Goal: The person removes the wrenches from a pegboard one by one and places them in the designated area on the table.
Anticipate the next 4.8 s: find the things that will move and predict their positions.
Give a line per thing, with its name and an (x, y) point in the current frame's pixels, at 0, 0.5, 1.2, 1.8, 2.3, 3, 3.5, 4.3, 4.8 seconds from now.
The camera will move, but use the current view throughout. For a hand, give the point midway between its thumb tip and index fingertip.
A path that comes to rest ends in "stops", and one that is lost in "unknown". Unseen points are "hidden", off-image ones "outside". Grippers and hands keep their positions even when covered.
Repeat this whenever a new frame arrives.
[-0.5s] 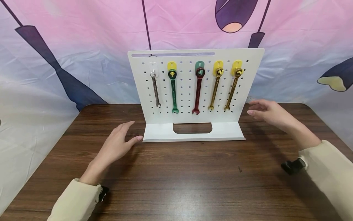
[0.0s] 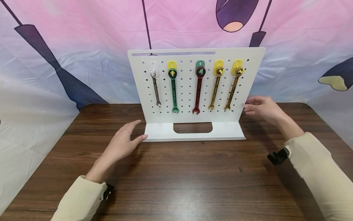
left hand: (138, 127) (143, 126) (165, 117) (188, 110) (204, 106) (218, 102) (224, 96) (230, 90) (232, 90)

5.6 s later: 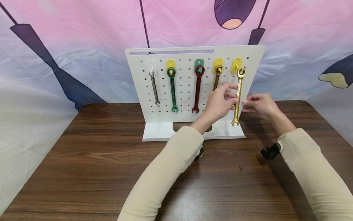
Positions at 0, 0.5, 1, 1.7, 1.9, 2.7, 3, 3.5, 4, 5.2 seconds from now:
gold combination wrench: (238, 96) (241, 97) (244, 96) (245, 98) (240, 104) (209, 123) (203, 127) (190, 137) (187, 147) (206, 162)
left hand: (235, 93) (238, 92) (240, 91) (241, 94) (236, 100) (204, 118) (197, 122) (185, 132) (181, 141) (201, 157)

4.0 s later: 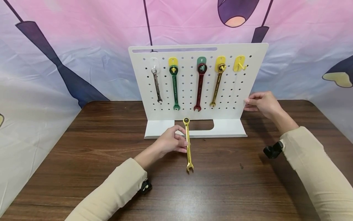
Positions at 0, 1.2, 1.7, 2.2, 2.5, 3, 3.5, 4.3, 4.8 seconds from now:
gold combination wrench: (188, 145) (207, 160) (209, 164) stops
left hand: (183, 139) (202, 155) (204, 158) (204, 159) (203, 155) (205, 143) (203, 134) (207, 111) (212, 98)

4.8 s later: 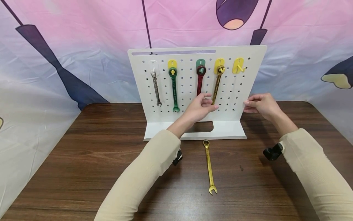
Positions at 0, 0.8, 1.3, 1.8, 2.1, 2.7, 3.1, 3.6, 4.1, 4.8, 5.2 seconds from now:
gold combination wrench: (216, 88) (216, 88) (218, 90) (221, 93) (222, 95) (222, 98) (223, 99) (224, 100) (225, 98) (226, 100) (219, 106)
left hand: (211, 100) (212, 91) (215, 92) (218, 93) (220, 94) (219, 97) (220, 96) (222, 97) (223, 94) (223, 97) (216, 103)

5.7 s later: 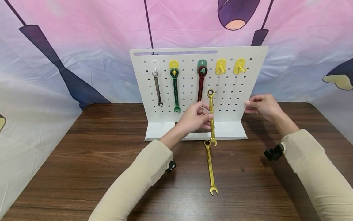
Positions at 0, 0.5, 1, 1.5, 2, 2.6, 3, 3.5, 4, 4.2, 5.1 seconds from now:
gold combination wrench: (212, 117) (204, 128) (198, 136) (197, 146) (197, 152) (196, 160) (196, 164) stops
left hand: (208, 114) (200, 124) (194, 133) (192, 140) (191, 147) (191, 155) (191, 158) (191, 161) (190, 160) (190, 160) (190, 152)

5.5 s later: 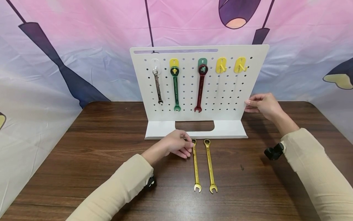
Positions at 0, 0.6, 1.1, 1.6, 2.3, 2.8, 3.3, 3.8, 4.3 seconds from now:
left hand: (189, 144) (188, 132) (190, 120) (190, 110) (194, 96) (196, 89) stops

